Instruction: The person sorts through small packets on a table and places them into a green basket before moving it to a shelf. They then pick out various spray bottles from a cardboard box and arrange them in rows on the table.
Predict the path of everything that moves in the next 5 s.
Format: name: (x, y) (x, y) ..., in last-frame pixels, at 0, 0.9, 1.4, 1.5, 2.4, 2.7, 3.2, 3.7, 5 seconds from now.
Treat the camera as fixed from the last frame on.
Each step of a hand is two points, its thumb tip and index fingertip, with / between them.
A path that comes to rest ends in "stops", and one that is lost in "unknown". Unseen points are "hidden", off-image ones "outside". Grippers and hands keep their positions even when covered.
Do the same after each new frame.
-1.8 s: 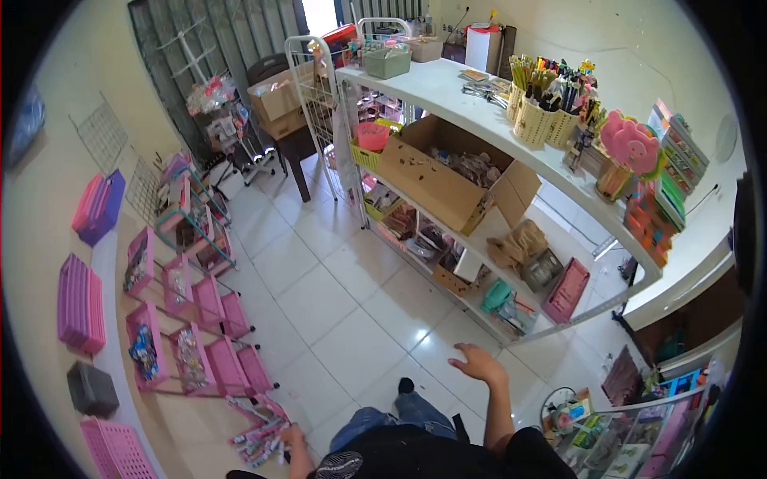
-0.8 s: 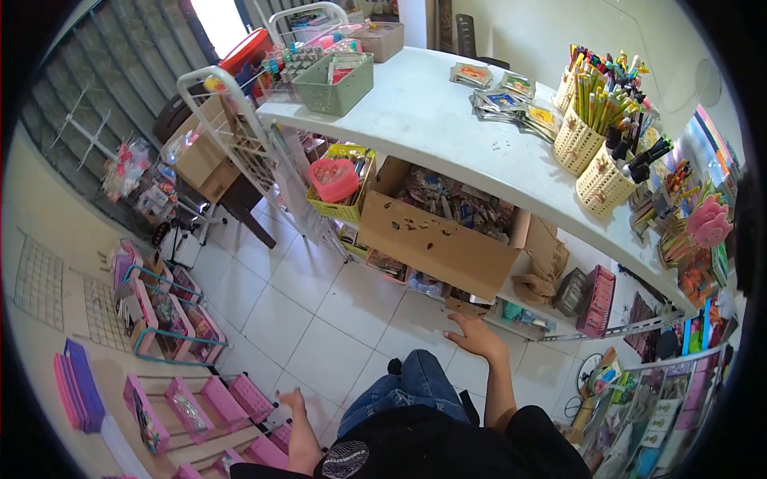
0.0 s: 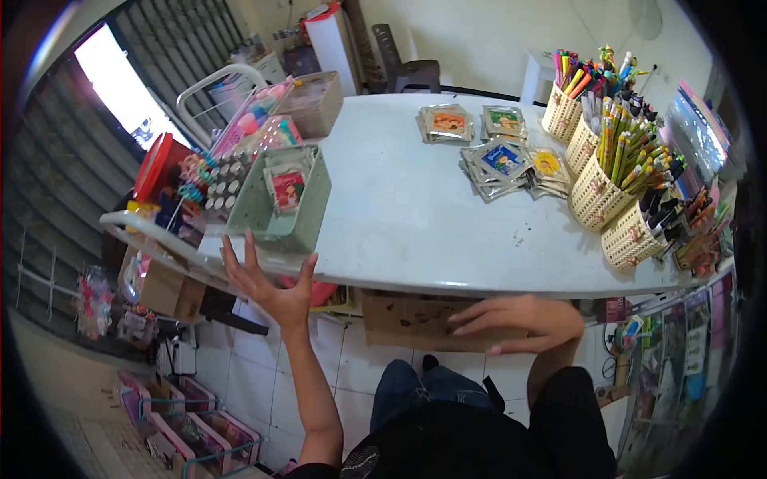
green plastic basket: (280, 199) (317, 169) (318, 178) stops
stack of orange-label packets: (445, 123) (442, 127) (410, 143) (420, 170) (439, 220) (291, 162) (329, 186) (338, 169) (330, 173)
stack of green-label packets: (503, 123) (503, 123) (503, 123) (503, 123) (503, 123) (503, 123) (503, 123) (505, 127) (455, 217)
left hand: (306, 253)/(247, 234) (334, 238)/(309, 209) (337, 296)/(280, 271) (392, 288)/(323, 248) (421, 245)/(400, 191) (288, 174)/(253, 92) (319, 200)/(328, 122) (321, 191)/(328, 121) (429, 238)/(400, 167)
right hand: (494, 354)/(468, 335) (450, 136)/(447, 116) (438, 155)/(430, 122) (446, 182)/(441, 146) (450, 244)/(452, 177) (328, 174)/(312, 131) (337, 183)/(337, 163) (504, 117)/(518, 110) (449, 233)/(463, 199)

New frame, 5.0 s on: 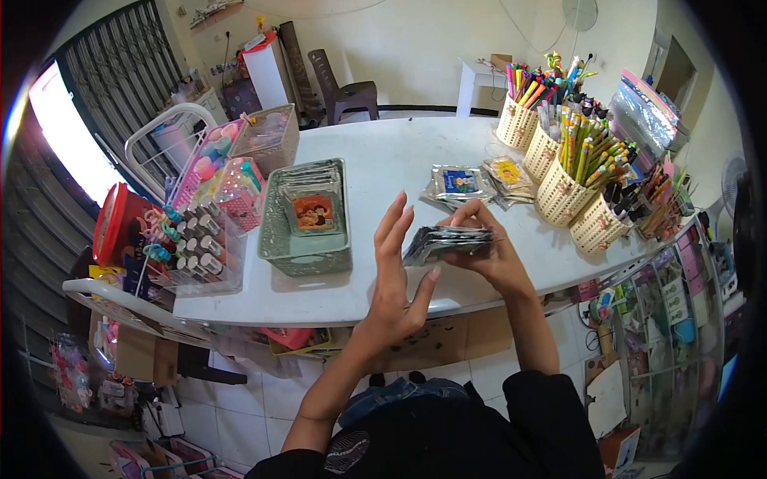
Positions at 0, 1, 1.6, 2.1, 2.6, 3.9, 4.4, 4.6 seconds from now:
stack of green-label packets: (449, 243) (299, 181) (311, 211) (311, 234) (311, 234) (311, 234) (311, 234) hidden
stack of blue-label packets: (457, 186) (457, 186) (457, 186) (456, 190) (439, 194) (451, 219) (296, 193) (285, 203)
left hand: (430, 269)/(402, 206) (279, 202)/(266, 133) (288, 213)/(283, 178) (431, 246)/(411, 201) (447, 208)/(394, 195) (438, 238)/(431, 205) (282, 213)/(268, 154) (273, 227)/(267, 162)
right hand: (448, 260)/(456, 225) (358, 190)/(304, 136) (326, 202)/(318, 179) (458, 193)/(459, 161) (436, 195)/(446, 170) (473, 241)/(459, 194) (325, 197)/(301, 154) (302, 208)/(288, 164)

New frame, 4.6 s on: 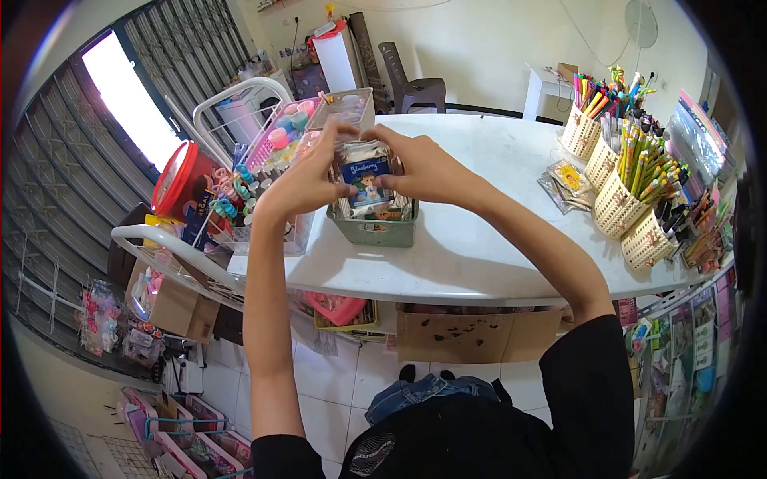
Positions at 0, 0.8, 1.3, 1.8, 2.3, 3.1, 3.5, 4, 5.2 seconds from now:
green plastic basket: (374, 206) (374, 206) (374, 206) (374, 206) (374, 206) (374, 206) (374, 206) (374, 206) (379, 191)
stack of blue-label packets: (366, 174) (386, 193) (398, 192) (396, 196) (395, 196) (404, 194) (404, 194) (404, 194) hidden
stack of yellow-label packets: (567, 183) (567, 183) (561, 185) (550, 196) (541, 209) (512, 218) (525, 236) (434, 158) (376, 207)
left hand: (351, 194)/(353, 133) (375, 216)/(397, 135) (377, 206)/(396, 134) (378, 207)/(395, 135) (379, 206)/(395, 134) (490, 229)/(488, 164) (492, 254)/(500, 209) (389, 181)/(397, 139) (419, 224)/(332, 189)
right hand: (381, 180)/(372, 138) (392, 196)/(392, 174) (541, 197)/(567, 174) (536, 195)/(550, 174) (535, 217)/(530, 170) (509, 234)/(508, 198) (538, 255)/(523, 219) (465, 173)/(448, 147) (370, 174)/(372, 137)

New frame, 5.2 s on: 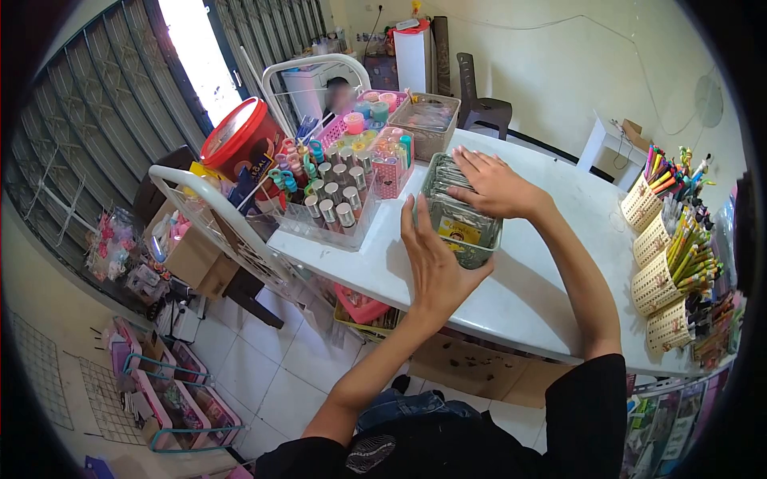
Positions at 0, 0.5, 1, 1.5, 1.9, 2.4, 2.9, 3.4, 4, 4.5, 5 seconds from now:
green plastic basket: (461, 213) (456, 212) (458, 209) (458, 209) (444, 205) (431, 218) (430, 358) (476, 418) outside (567, 442) (589, 404)
left hand: (486, 255)/(419, 199) (483, 254)/(432, 198) (485, 256)/(420, 200) (486, 256)/(418, 198) (472, 252)/(399, 205) (462, 270)/(430, 230) (440, 422)/(386, 400) (465, 463)/(441, 448) outside (566, 441)/(555, 437) (596, 371)/(586, 373)
right hand: (450, 191)/(458, 153) (458, 179)/(467, 143) (449, 225)/(468, 173) (463, 221)/(448, 198) (488, 164)/(485, 151) (492, 186)/(479, 175) (501, 360)/(503, 316) (527, 435)/(549, 395) outside (573, 458)/(570, 450) (598, 418)/(592, 411)

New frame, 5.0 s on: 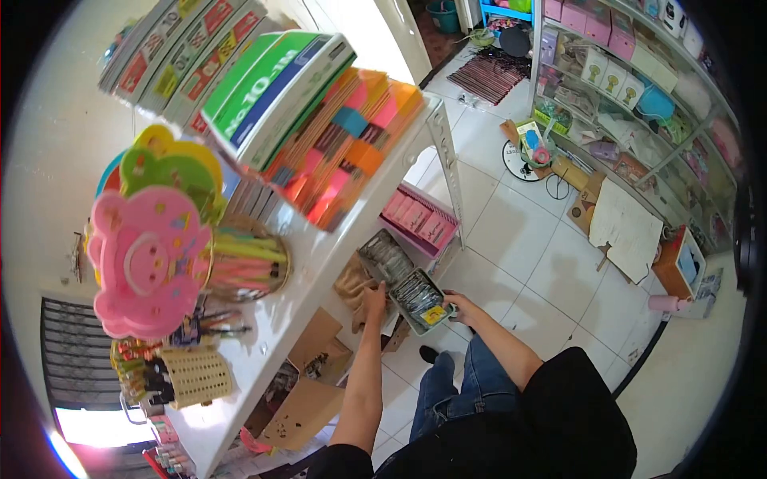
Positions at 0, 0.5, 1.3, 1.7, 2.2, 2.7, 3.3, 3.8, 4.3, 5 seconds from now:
green plastic basket: (422, 301) (404, 272) (401, 260) stops
large open cardboard box: (300, 389) (300, 389) (300, 389) (300, 389) (300, 389) (292, 401) (300, 401) (302, 424) (296, 429) (286, 440)
white spray bottle: hidden hidden hidden hidden hidden hidden hidden (286, 436) (286, 436) (249, 459)
left hand: (382, 281)/(381, 289) (362, 259)/(362, 267) (385, 276)/(382, 273) (417, 381)/(397, 363) outside/(297, 462) (274, 447)/(250, 442) (290, 448)/(282, 446) (304, 472)/(300, 470) (311, 470)/(306, 469) (295, 432)/(295, 427)
right hand: (443, 302)/(441, 291) (423, 270)/(425, 265) (419, 276)/(422, 276) (394, 341)/(387, 355) outside (288, 424)/(265, 417) (311, 417)/(305, 414) (333, 454)/(329, 453) (303, 456)/(317, 449) (261, 457)/(246, 452)

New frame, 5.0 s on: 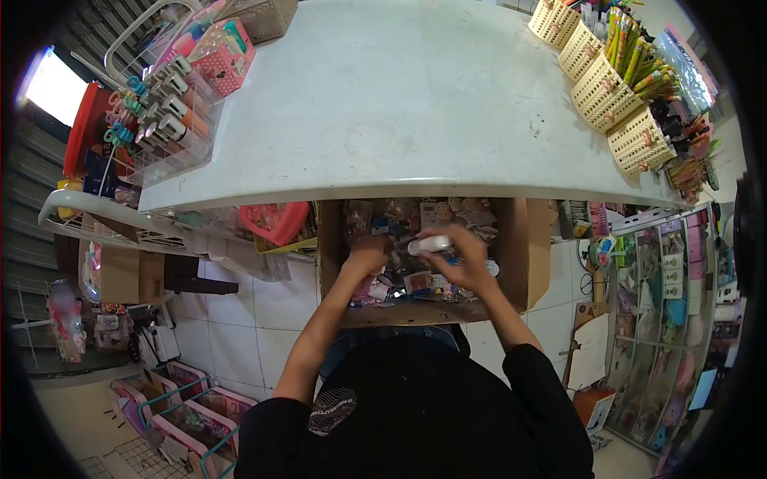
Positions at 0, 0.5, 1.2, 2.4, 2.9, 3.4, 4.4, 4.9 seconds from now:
white spray bottle: (429, 244) (484, 253) (467, 246) (474, 54) stops
white spray bottle: hidden hidden hidden (419, 278) (345, 50) (357, 55) (370, 56) (370, 56)
left hand: (387, 255)/(386, 248) (437, 270)/(449, 256) (428, 289)/(430, 271) (397, 279)/(395, 253) (343, 34)/(339, 11) (361, 54)/(331, 1) (358, 47)/(283, 19) (384, 248)/(380, 249)
right hand: (428, 255)/(428, 228) (505, 269)/(533, 173) (465, 271)/(499, 195) (483, 46)/(528, 32) (392, 274)/(388, 265) (396, 245)/(398, 235) (498, 90)/(512, 83) (492, 97)/(513, 84)

